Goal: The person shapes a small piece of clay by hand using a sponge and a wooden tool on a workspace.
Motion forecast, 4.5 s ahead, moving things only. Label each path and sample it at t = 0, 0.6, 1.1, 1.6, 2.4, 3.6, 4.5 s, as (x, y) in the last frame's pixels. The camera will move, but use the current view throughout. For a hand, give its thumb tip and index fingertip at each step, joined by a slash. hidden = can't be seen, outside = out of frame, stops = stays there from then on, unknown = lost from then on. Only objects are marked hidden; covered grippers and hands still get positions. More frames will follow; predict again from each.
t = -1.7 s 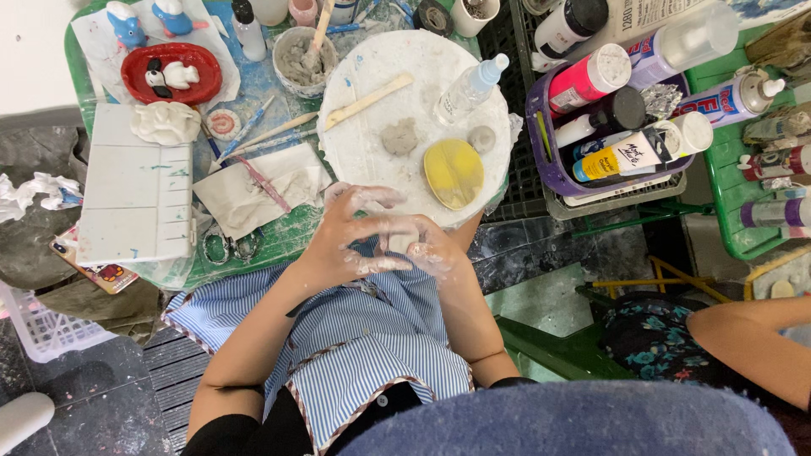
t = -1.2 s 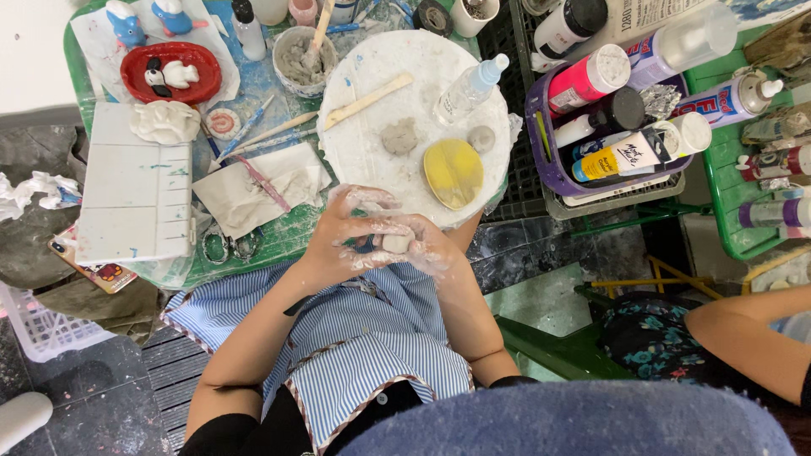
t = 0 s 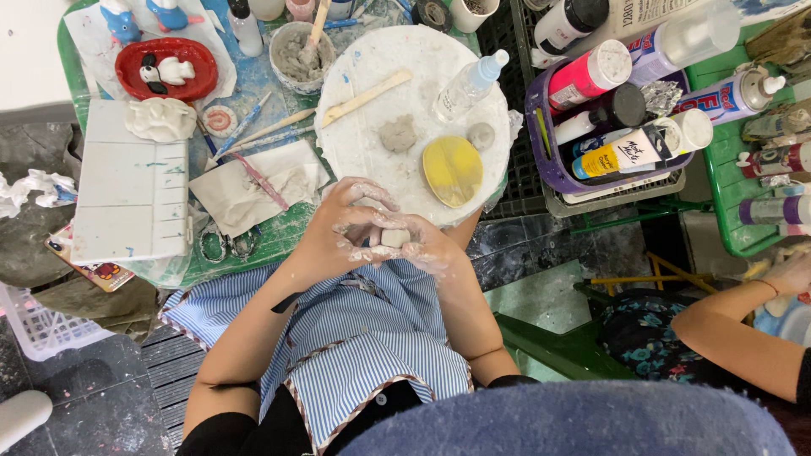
smooth rounded piece of grey clay: (394, 237) (384, 215) (386, 214) (374, 213) (243, 218) (206, 233) (216, 234)
left hand: (395, 259)/(389, 222) (385, 229)/(384, 194) (385, 236)/(383, 192) (380, 242)/(371, 192) (263, 232)/(223, 211) (230, 242)/(184, 220) (239, 244)/(196, 221)
right hand: (411, 246)/(367, 221) (415, 225)/(376, 202) (409, 224)/(379, 212) (407, 220)/(384, 206) (340, 222)/(342, 200) (319, 173)/(296, 159) (311, 187)/(310, 170)

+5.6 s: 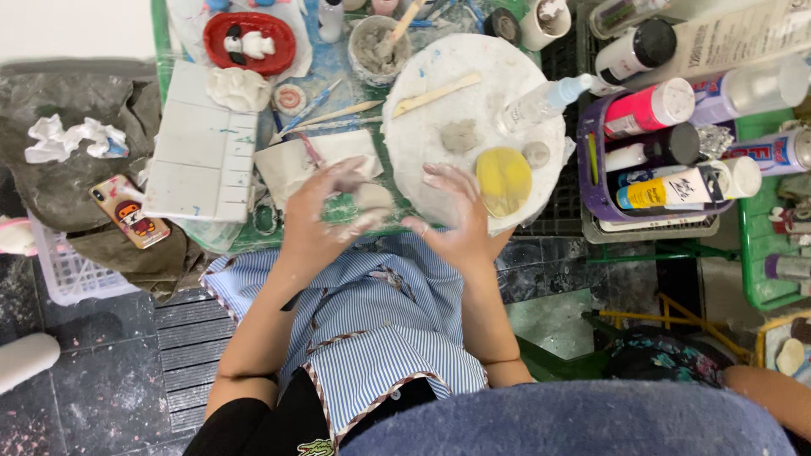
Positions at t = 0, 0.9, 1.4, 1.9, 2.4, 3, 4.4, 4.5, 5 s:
smooth rounded piece of grey clay: (373, 198) (435, 214) (436, 208) (439, 204) (444, 211) (430, 222) (404, 223) (405, 222) (414, 227)
left hand: (382, 219)/(358, 159) (415, 218)/(426, 195) (419, 223)/(426, 189) (428, 219)/(433, 197) (441, 234)/(435, 193) (437, 244)/(432, 196) (413, 242)/(406, 203) (415, 243)/(413, 206) (425, 248)/(421, 210)
right hand: (404, 220)/(430, 180) (419, 225)/(440, 192) (422, 220)/(441, 188) (442, 233)/(447, 180) (448, 227)/(445, 190) (445, 235)/(443, 205) (447, 251)/(439, 211) (444, 251)/(433, 215) (447, 257)/(428, 222)

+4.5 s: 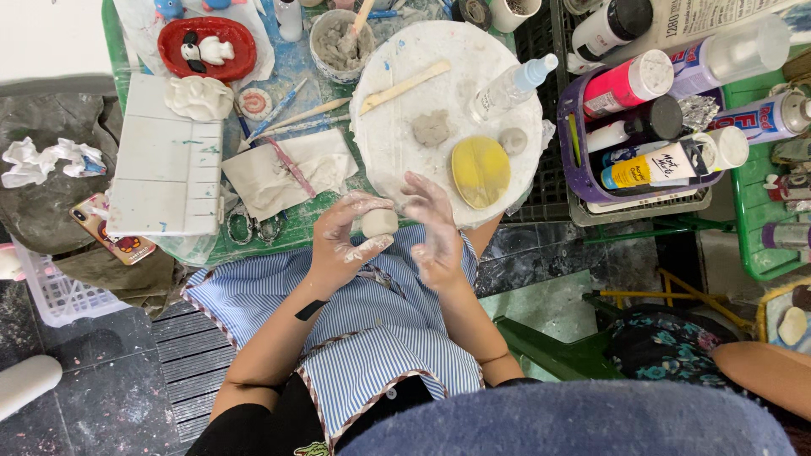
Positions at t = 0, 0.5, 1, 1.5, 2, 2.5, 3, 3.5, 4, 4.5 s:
smooth rounded piece of grey clay: (379, 223) (386, 228) (387, 226) (386, 224) (392, 230) (405, 210) (423, 187) (424, 184) (414, 176) (406, 174)
left hand: (392, 243)/(385, 207) (402, 248)/(392, 209) (398, 244)/(384, 197) (395, 240)/(395, 211) (403, 247)/(403, 215) (408, 227)/(403, 187) (417, 204)/(417, 174) (418, 209)/(421, 170) (414, 194)/(420, 166) (402, 190)/(409, 163)
right hand: (417, 250)/(404, 214) (420, 256)/(399, 222) (406, 249)/(402, 221) (404, 238)/(408, 212) (406, 241)/(412, 212) (409, 220)/(418, 196) (429, 206)/(436, 175) (445, 202)/(452, 172) (418, 227)/(418, 183) (419, 214)/(413, 173)

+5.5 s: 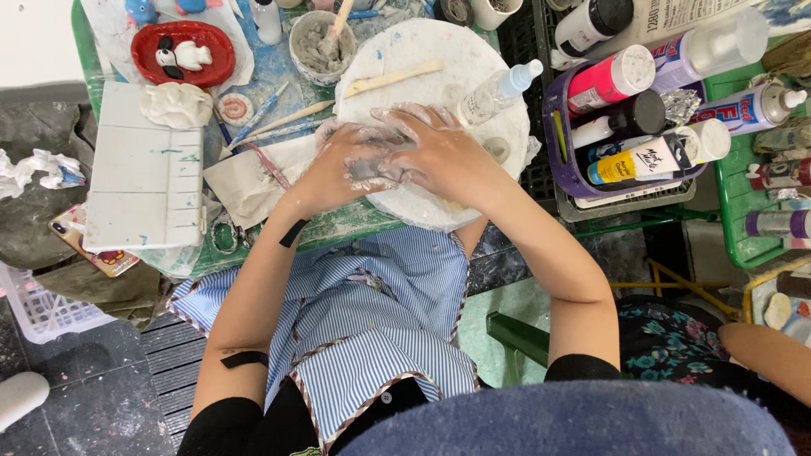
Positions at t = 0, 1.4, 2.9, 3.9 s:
smooth rounded piece of grey clay: hidden (392, 174) (388, 149) (369, 155)
left hand: (385, 192)/(395, 154) (394, 191)/(392, 161) (384, 182)/(376, 139) (384, 175)/(368, 134)
right hand: (410, 183)/(386, 166) (396, 206)/(411, 161) (394, 178)/(402, 146) (416, 162)/(425, 135)

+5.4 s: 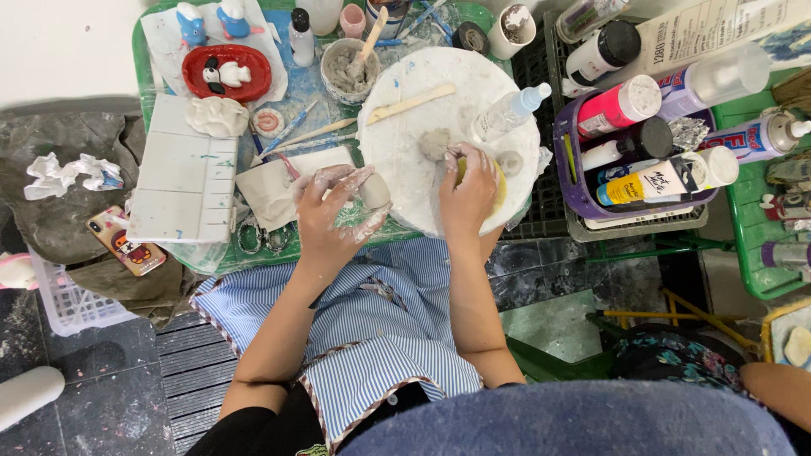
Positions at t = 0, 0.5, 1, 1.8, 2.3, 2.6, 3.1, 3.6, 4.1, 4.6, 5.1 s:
smooth rounded piece of grey clay: (374, 190) (368, 184) (383, 196) (390, 200) (391, 199) (391, 200) (413, 206) (431, 199) (432, 199) (442, 188) (405, 195)
rough lump of grey clay: (436, 143) (455, 156) (444, 163) (438, 150) stops
left hand: (385, 214)/(367, 171) (379, 201)/(360, 167) (396, 214)/(379, 179) (398, 220)/(386, 183) (399, 219)/(388, 182) (400, 219)/(389, 182) (420, 228)/(416, 187) (431, 220)/(432, 180) (436, 217)/(433, 175) (440, 210)/(444, 170) (410, 214)/(405, 175)
right hand: (450, 158)/(458, 148) (456, 159)/(464, 146) (465, 157)/(472, 146) (462, 168)/(487, 148) (451, 166)/(461, 151) (454, 168)/(460, 154) (442, 175)/(444, 164) (436, 175)/(440, 165) (439, 173)/(446, 164) (467, 165)/(475, 158) (461, 166)/(469, 152)

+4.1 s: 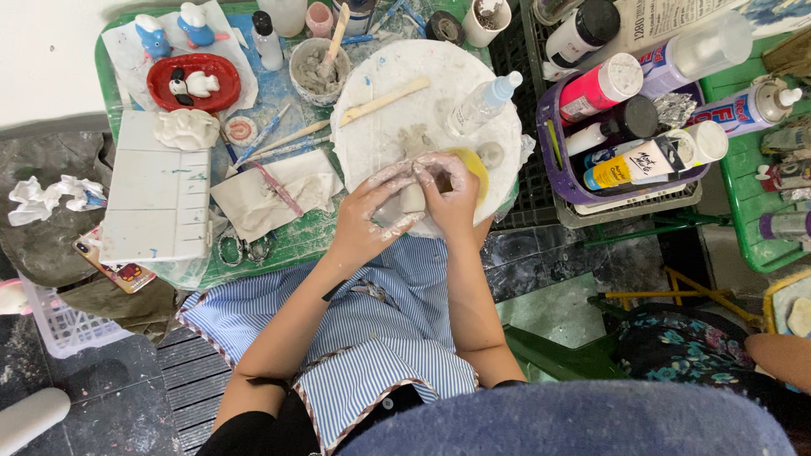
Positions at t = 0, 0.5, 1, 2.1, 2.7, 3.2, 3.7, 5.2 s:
smooth rounded piece of grey clay: (412, 198) (422, 186) (383, 196) (379, 200) (378, 210) (375, 211) (369, 207) (382, 216)
left hand: (418, 216)/(410, 173) (422, 208)/(423, 167) (390, 215)/(381, 175) (383, 221)/(364, 183) (382, 222)/(368, 199) (383, 224)/(360, 194) (373, 214)/(357, 191) (388, 235)/(366, 198)
right hand: (420, 170)/(426, 160) (448, 159)/(455, 151) (442, 161)/(448, 146) (395, 208)/(404, 195) (392, 222)/(397, 214) (388, 230)/(394, 214) (389, 235)/(390, 215) (387, 234)/(396, 211)

